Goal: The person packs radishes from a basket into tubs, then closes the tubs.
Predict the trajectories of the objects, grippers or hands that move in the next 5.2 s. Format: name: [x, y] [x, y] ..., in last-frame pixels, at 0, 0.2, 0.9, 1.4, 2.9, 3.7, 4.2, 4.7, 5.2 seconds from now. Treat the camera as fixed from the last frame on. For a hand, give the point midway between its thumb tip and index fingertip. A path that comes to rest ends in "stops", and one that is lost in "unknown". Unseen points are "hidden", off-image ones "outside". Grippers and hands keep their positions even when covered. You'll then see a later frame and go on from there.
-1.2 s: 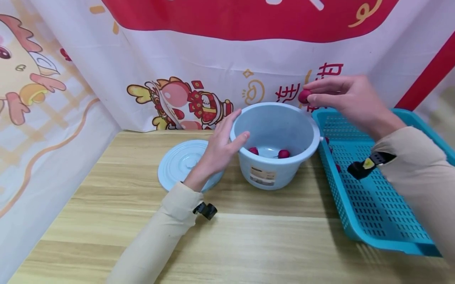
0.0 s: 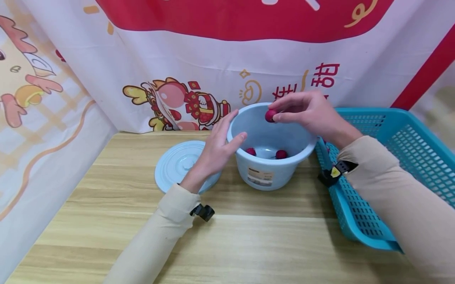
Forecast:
red radish: [271, 115] [266, 118] [264, 129] [265, 130] hidden hidden hidden hidden hidden
right hand: [267, 111] [263, 115] [260, 128] [261, 129] [261, 129] [280, 111] [323, 121] [332, 151] [326, 163]

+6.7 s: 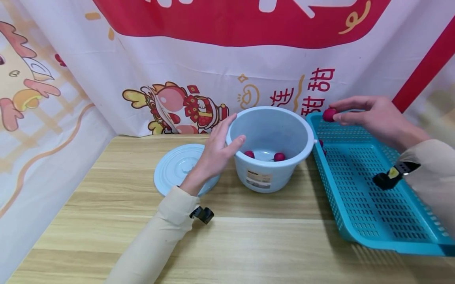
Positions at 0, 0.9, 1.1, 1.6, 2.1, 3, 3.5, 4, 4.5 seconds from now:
red radish: [330, 115] [279, 102] [275, 107] [271, 114] [270, 118] [269, 120] [268, 120] [269, 120] [271, 149]
right hand: [327, 110] [279, 98] [274, 102] [267, 109] [266, 116] stops

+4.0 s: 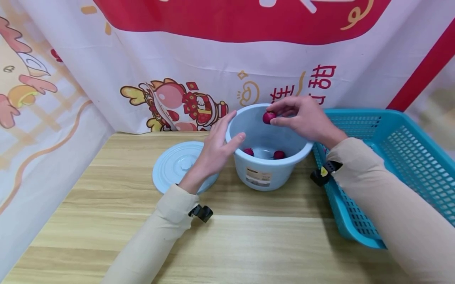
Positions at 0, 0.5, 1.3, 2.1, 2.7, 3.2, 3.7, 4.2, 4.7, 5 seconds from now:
red radish: [269, 118] [270, 149] stops
red radish: [325, 150] [325, 150] [325, 150] [325, 150] [325, 150] [325, 146] [325, 143] [330, 115] [309, 99] [291, 97]
right hand: [265, 116] [266, 116] [269, 110] [324, 117] [321, 142] [317, 148] [321, 141] [326, 112] [308, 95] [291, 94]

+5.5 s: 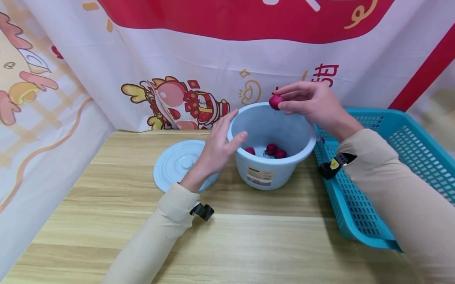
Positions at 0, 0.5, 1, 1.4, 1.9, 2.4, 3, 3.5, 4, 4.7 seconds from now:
red radish: [276, 102] [268, 114] [267, 119] [267, 119] [262, 148] stops
right hand: [274, 98] [264, 112] [263, 117] [264, 117] [263, 118] [263, 118] [273, 104] [319, 96] [325, 114] [315, 134]

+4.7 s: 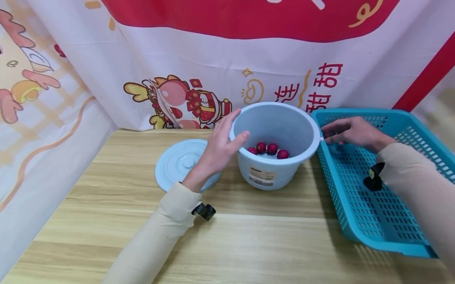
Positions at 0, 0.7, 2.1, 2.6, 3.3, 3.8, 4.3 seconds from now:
red radish: hidden hidden [303, 97] [272, 111] [270, 121] [266, 136] hidden
right hand: [318, 134] [321, 140] [301, 94] [269, 106] [266, 119] stops

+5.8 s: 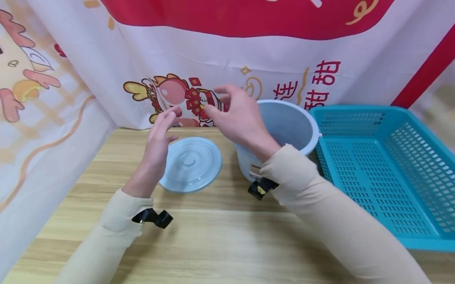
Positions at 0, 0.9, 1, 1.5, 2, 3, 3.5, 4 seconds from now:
light blue round lid: [189, 163] [189, 163] [189, 163] [186, 163] [186, 165] [168, 139] [194, 111] [250, 107]
left hand: [174, 109] [157, 130] [156, 135] [155, 146] [151, 142] [136, 126] [161, 104] [215, 100]
right hand: [206, 98] [195, 133] [199, 137] [197, 146] [196, 149] [191, 124] [216, 98] [273, 94]

